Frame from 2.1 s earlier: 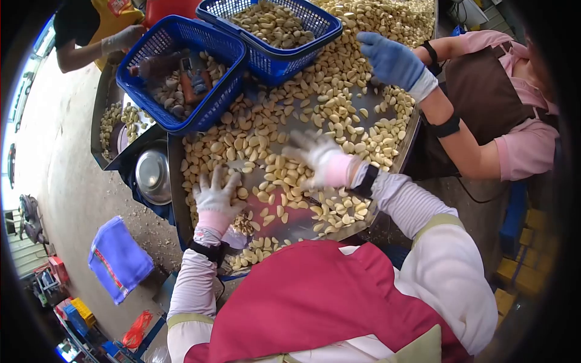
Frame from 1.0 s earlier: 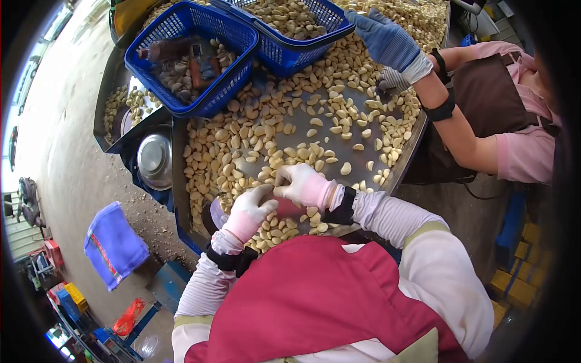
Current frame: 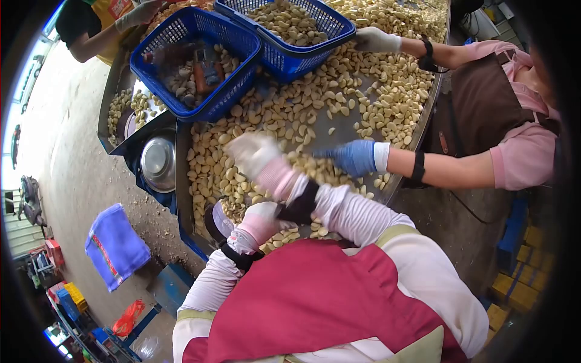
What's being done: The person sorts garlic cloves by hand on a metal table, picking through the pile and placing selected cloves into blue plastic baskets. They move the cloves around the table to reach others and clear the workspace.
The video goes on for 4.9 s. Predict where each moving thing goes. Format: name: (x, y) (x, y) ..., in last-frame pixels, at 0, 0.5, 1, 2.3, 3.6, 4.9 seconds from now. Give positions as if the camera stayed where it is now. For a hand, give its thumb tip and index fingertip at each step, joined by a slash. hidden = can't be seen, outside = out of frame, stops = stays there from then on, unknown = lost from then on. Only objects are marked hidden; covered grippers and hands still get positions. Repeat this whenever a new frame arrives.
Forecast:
loose peeled garlic cloves: (295, 162) (295, 162) (294, 169) (267, 150) (258, 146) (228, 205)
left hand: (289, 224)/(283, 213) (251, 176)/(249, 173) (268, 181)/(267, 176) (258, 172)/(260, 176) (236, 161)/(226, 141) (230, 220)/(228, 206)
right hand: (228, 150)/(228, 150) (276, 189)/(272, 187) (309, 172)/(317, 164) (180, 218)/(171, 201) (199, 206)/(197, 211) (258, 229)/(229, 221)

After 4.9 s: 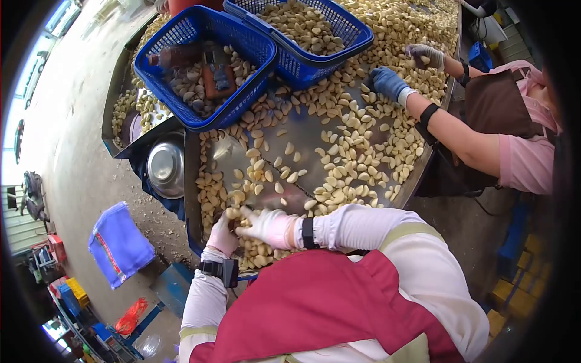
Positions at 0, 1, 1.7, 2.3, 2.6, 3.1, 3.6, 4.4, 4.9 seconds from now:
loose peeled garlic cloves: (238, 213) (244, 201) (287, 244) stops
left hand: (239, 227)/(237, 214) (239, 170)/(239, 164) (254, 161)/(254, 155) (268, 188)/(271, 177) (273, 192)/(274, 187) (236, 186)/(234, 179) (179, 159)/(180, 152) (138, 198)/(148, 191) (262, 177)/(259, 172)
right hand: (268, 239)/(239, 230) (256, 251)/(245, 233) (281, 144)/(281, 141) (274, 188)/(272, 189) (280, 194)/(278, 199) (237, 194)/(241, 169) (187, 160)/(189, 154) (215, 134)/(213, 133) (295, 210)/(293, 204)

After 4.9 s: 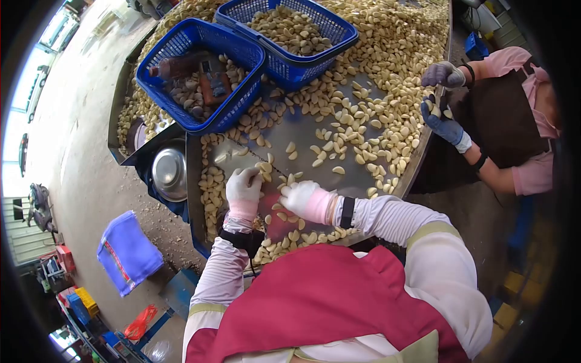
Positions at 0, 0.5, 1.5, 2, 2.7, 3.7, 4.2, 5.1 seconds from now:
loose peeled garlic cloves: (289, 240) (289, 240) (289, 240) (289, 240) (289, 240) (301, 140) (317, 146) (300, 191)
left hand: (260, 176)/(258, 171) (258, 197)/(254, 183) (266, 194)/(259, 182) (261, 172)/(253, 151) (261, 175)/(253, 153) (257, 177)/(245, 153) (259, 176)/(250, 154) (279, 236)/(283, 218)
right hand: (294, 207)/(291, 201) (289, 202)/(290, 195) (234, 232)/(225, 224) (348, 160)/(348, 155) (345, 130)/(347, 122) (320, 139)/(307, 108) (339, 163)/(344, 127) (329, 220)/(306, 197)

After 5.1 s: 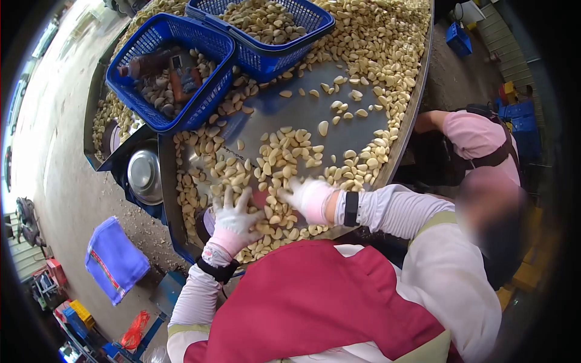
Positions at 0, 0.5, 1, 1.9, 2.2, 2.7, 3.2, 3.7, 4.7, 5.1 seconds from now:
loose peeled garlic cloves: (277, 186) (269, 221) (244, 222) (263, 154) (263, 154) (263, 154) (263, 154) (240, 181) stops
left hand: (258, 233)/(262, 215) (232, 221)/(241, 222) (214, 229)/(215, 219) (234, 185)/(241, 185) (233, 182)/(239, 180) (220, 165)/(233, 168) (246, 183)/(226, 166) (218, 175)/(199, 157) (207, 139)/(187, 129) (189, 182)/(194, 176)
right hand: (310, 214)/(284, 192) (333, 231)/(302, 204) (232, 245)/(209, 228) (235, 179)/(242, 198) (226, 174)/(233, 189) (226, 171)/(236, 184) (196, 233)/(182, 183) (227, 155)/(230, 129) (203, 118)/(227, 73) (210, 220)/(201, 195)

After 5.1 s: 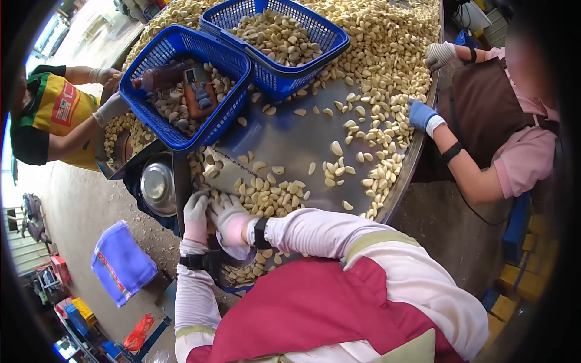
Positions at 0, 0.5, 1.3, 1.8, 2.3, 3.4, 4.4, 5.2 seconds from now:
loose peeled garlic cloves: (254, 195) (263, 216) (260, 183) (260, 183) (332, 149) (271, 169) (324, 214) (324, 214)
left hand: (204, 197)/(209, 191) (256, 208)/(247, 191) (254, 205)/(247, 193) (247, 194)/(234, 174) (244, 193)/(232, 174) (240, 192)/(229, 172) (264, 199)/(260, 194) (277, 199)/(276, 193)
right hand: (223, 234)/(214, 210) (298, 225)/(274, 185) (281, 62)/(279, 48) (330, 28)/(341, 14) (318, 114)/(325, 91) (273, 185)/(265, 182) (298, 195)/(293, 189) (286, 194)/(284, 199)

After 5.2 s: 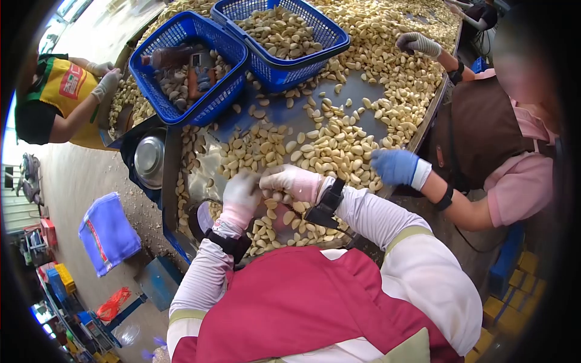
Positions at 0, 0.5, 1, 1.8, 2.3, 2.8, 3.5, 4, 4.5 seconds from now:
loose peeled garlic cloves: (277, 204) (277, 204) (304, 182) (297, 201) (315, 181) (261, 196) (255, 208) stops
handful of garlic cloves: (271, 186) (279, 150) (294, 19) hidden hidden hidden hidden hidden hidden
handful of garlic cloves: hidden hidden hidden (280, 148) hidden hidden (258, 175) (261, 182) (272, 19)
left hand: (256, 185)/(256, 180) (264, 189)/(258, 186) (284, 178)/(284, 160) (247, 144)/(244, 144) (263, 174)/(261, 169) (222, 164)/(212, 144) (237, 195)/(235, 185) (241, 184)/(236, 177) (255, 195)/(254, 186)
right hand: (264, 181)/(262, 186) (275, 155)/(276, 152) (301, 39)/(275, 49) (274, 135)/(270, 139) (331, 151)/(336, 134) (260, 122)/(259, 118) (248, 171)/(251, 182) (246, 167)/(250, 179) (287, 8)/(269, 14)

